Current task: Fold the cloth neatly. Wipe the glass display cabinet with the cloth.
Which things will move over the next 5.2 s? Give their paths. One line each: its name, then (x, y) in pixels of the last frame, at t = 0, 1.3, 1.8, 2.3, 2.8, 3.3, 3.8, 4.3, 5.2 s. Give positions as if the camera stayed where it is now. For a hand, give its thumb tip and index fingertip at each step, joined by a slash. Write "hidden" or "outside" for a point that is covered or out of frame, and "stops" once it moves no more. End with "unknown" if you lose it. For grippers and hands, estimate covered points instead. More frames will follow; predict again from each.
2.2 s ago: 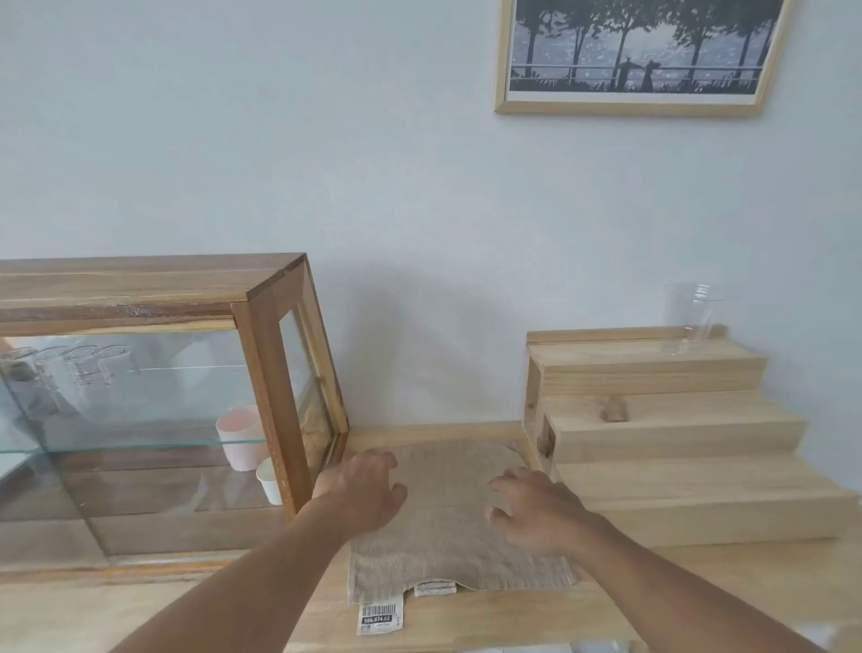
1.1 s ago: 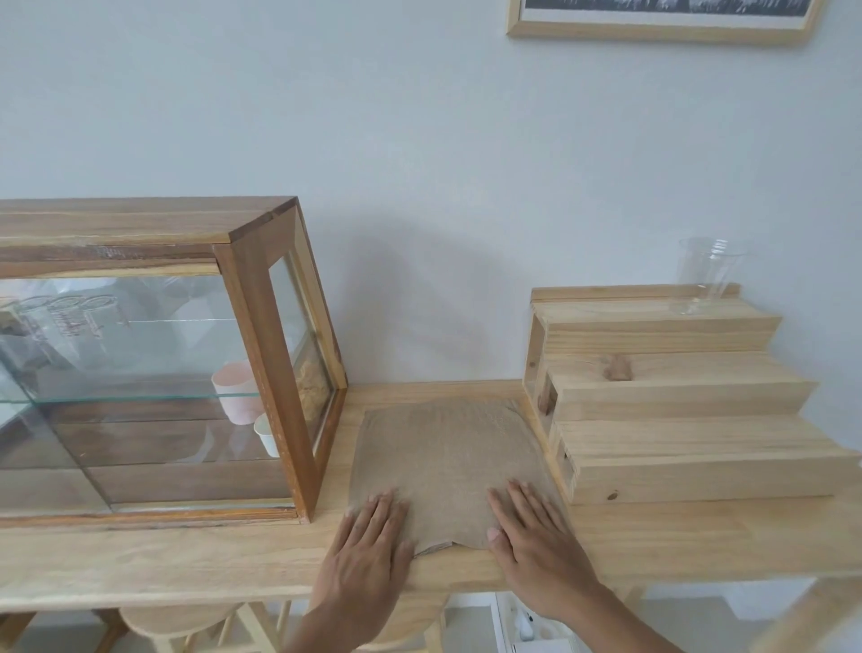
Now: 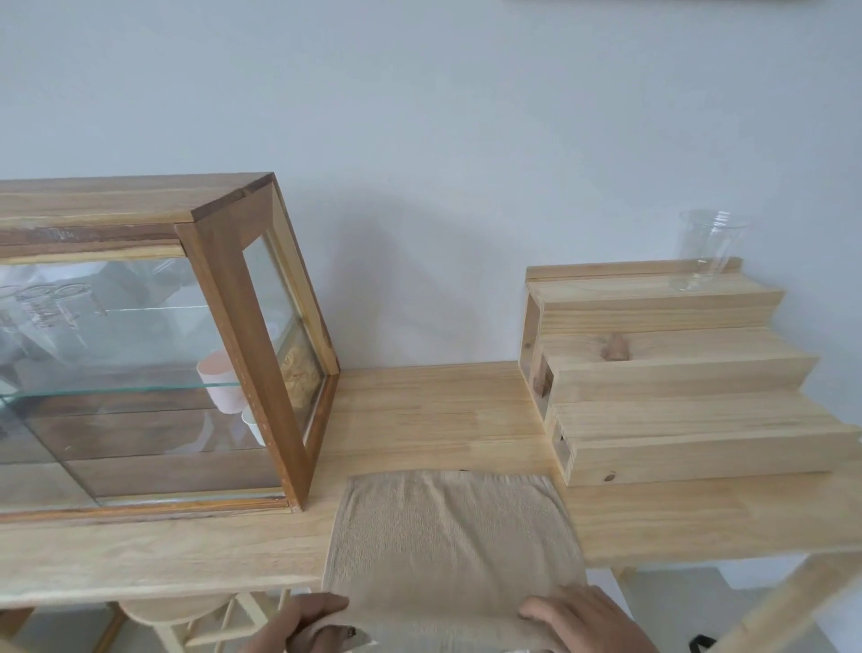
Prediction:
beige cloth with white tags: (451, 559) (448, 515) (452, 520) (458, 518) (390, 408) (267, 343) (148, 452) (117, 346) (157, 448)
left hand: outside (407, 528)/(412, 509) (398, 552)/(403, 495) (407, 541)/(418, 504) (362, 468)/(372, 422) (137, 318)/(157, 290) (28, 203)/(58, 175) (27, 220)/(70, 198) (39, 228)/(58, 197)
right hand: outside (492, 509)/(487, 508) (508, 503)/(501, 474) (432, 563)/(435, 596) (379, 425)/(374, 444) (240, 307)/(237, 331) (133, 344)/(149, 378) (113, 291)/(132, 311) (156, 422)/(195, 413)

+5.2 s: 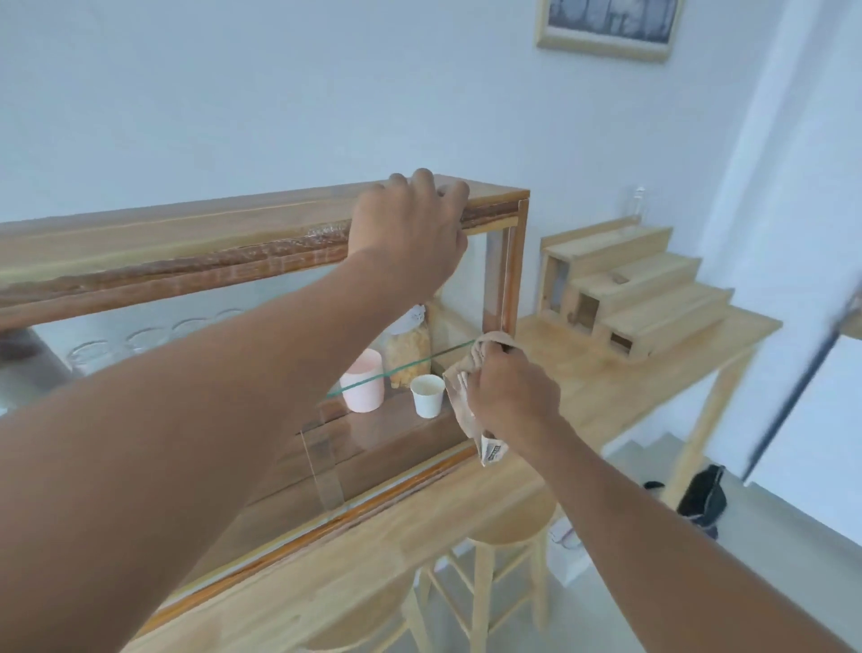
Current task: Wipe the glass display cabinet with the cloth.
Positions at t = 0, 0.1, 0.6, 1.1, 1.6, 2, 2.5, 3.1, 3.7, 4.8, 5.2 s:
beige cloth with white tags: (478, 390) (476, 386) (487, 317) (488, 378) (474, 296) (488, 404) (408, 329) (456, 315) (397, 318) (429, 446) (435, 345)
left hand: (455, 211)/(436, 190) (451, 212)/(436, 188) (449, 214)/(431, 198) (449, 219)/(429, 198) (452, 224)/(431, 201) (389, 232)/(415, 192) (313, 253)/(336, 213) (312, 253)/(339, 210) (292, 254)/(333, 209) (299, 255)/(333, 211) (299, 255)/(332, 211)
right hand: (474, 370)/(485, 359) (483, 357)/(487, 365) (489, 271)/(503, 255) (493, 370)/(502, 331) (479, 277)/(483, 237) (491, 401)/(498, 373) (382, 312)/(377, 289) (441, 295)/(438, 279) (387, 287)/(381, 269) (425, 434)/(425, 436) (440, 318)/(440, 318)

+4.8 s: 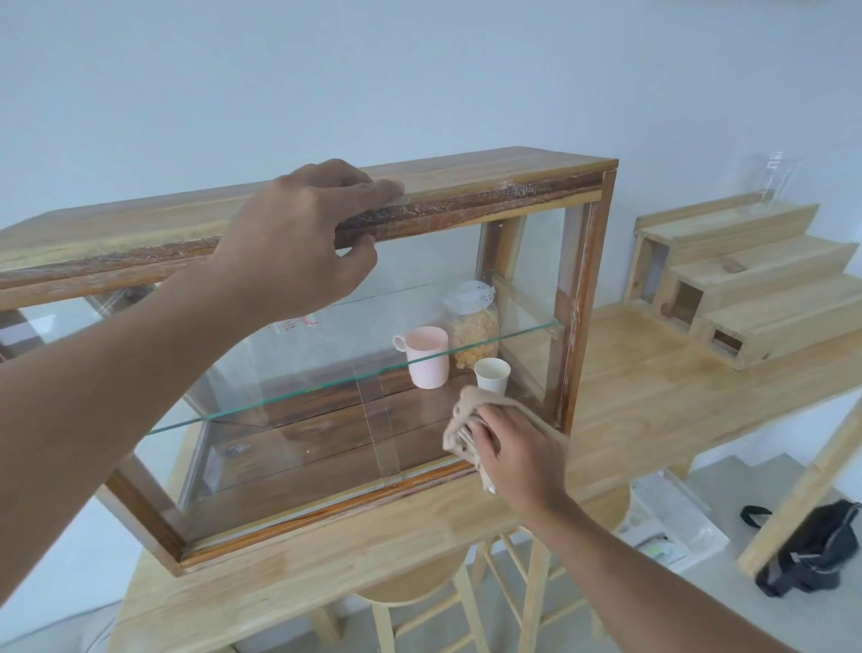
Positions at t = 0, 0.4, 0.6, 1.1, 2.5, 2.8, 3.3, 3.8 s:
beige cloth with white tags: (485, 428) (497, 326) (525, 374) (510, 449) (345, 471) (274, 356) (227, 370) (245, 348)
left hand: (363, 228)/(398, 184) (364, 229)/(397, 184) (364, 228)/(398, 185) (251, 256)/(269, 209) (101, 253)/(90, 238) (96, 253)/(86, 233) (39, 261)/(81, 226) outside/(38, 235)
right hand: (482, 415)/(482, 418) (504, 299)/(504, 298) (535, 352)/(535, 347) (487, 460)/(488, 447) (343, 443)/(342, 427) (257, 295)/(256, 279) (225, 305)/(228, 282) (243, 291)/(250, 283)

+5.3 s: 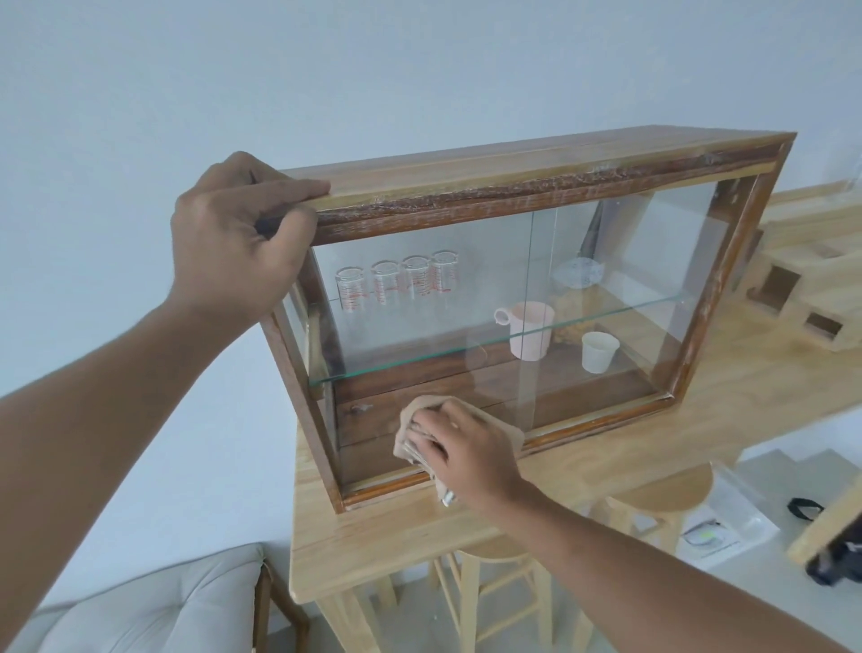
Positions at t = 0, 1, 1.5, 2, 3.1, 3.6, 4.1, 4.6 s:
beige cloth with white tags: (444, 438) (461, 452) (389, 374) (406, 481) (407, 504) (466, 470) (695, 423) (507, 493)
left hand: (293, 205)/(323, 182) (295, 206)/(323, 179) (294, 207)/(323, 184) (290, 207)/(317, 185) (341, 535)/(340, 509) (339, 539)/(327, 518) stops
right hand: (419, 423)/(421, 420) (407, 468)/(404, 465) (348, 347)/(345, 348) (372, 503)/(365, 499) (365, 556)/(353, 538) (452, 505)/(443, 478) (689, 424)/(680, 407) (463, 517)/(447, 498)

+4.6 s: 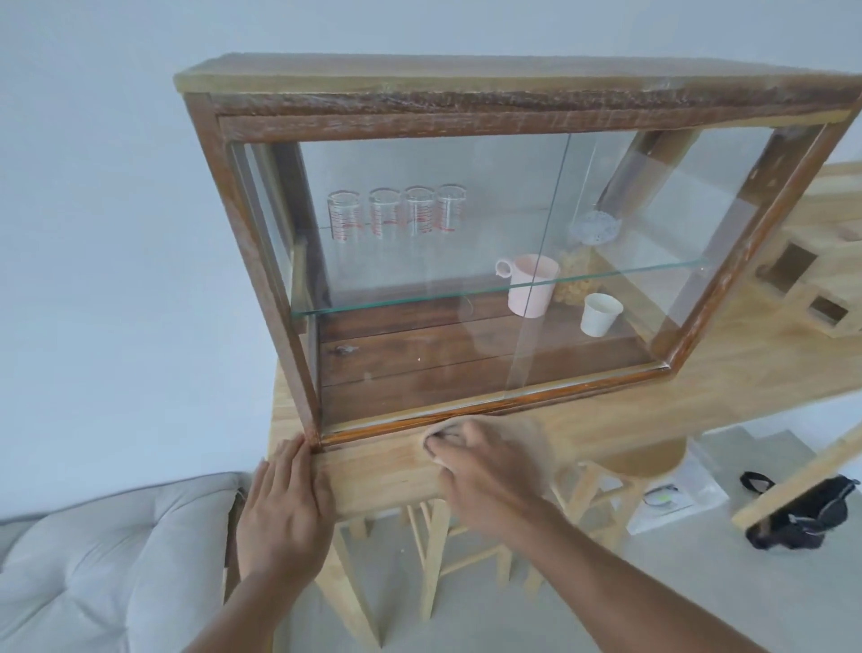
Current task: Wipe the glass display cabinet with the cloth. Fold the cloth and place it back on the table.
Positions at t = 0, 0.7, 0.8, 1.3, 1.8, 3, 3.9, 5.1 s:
beige cloth with white tags: (492, 447) (534, 427) (594, 419) (703, 406) (521, 451) (595, 470) outside (772, 254)
left hand: (316, 473)/(306, 450) (317, 480)/(303, 458) (310, 479)/(298, 460) (321, 471)/(311, 448) (317, 477)/(310, 449) (546, 438)/(563, 458) outside (776, 233)/(768, 220)
right hand: (445, 467)/(429, 447) (510, 456)/(503, 435) (566, 437)/(559, 418) (669, 406)/(660, 394) (469, 482)/(469, 460) (631, 409)/(611, 405) outside (797, 233)/(795, 214)

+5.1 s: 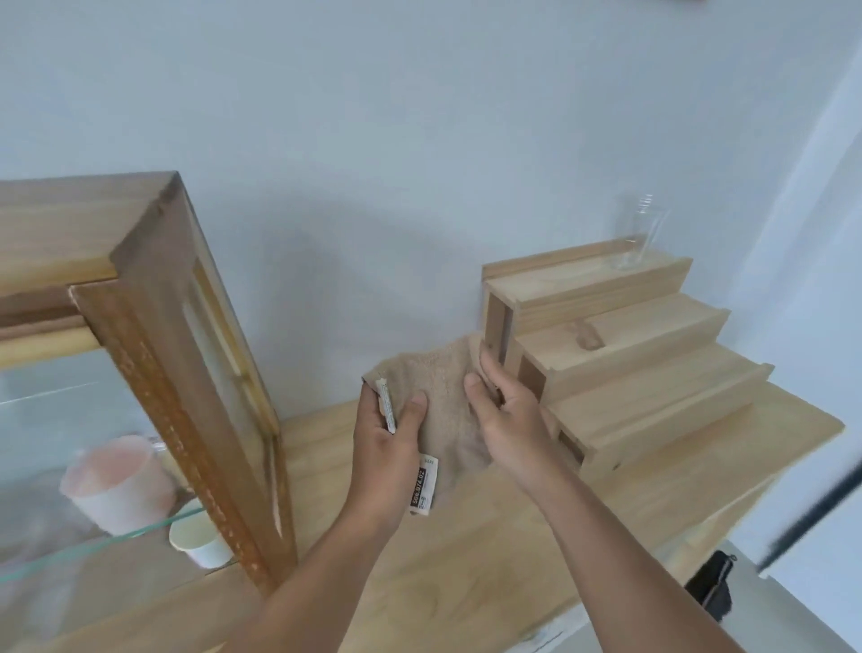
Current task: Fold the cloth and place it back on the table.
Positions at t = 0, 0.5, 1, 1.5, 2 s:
beige cloth with white tags: (434, 415) (448, 421) (446, 463) (452, 466) (435, 464)
left hand: (420, 391)/(412, 370) (420, 399)/(419, 386) (407, 457)/(415, 446) (421, 461)/(407, 429) (437, 464)/(410, 429)
right hand: (467, 377)/(477, 342) (461, 387)/(460, 356) (484, 433)/(477, 426) (481, 435)/(466, 419) (445, 442)/(439, 412)

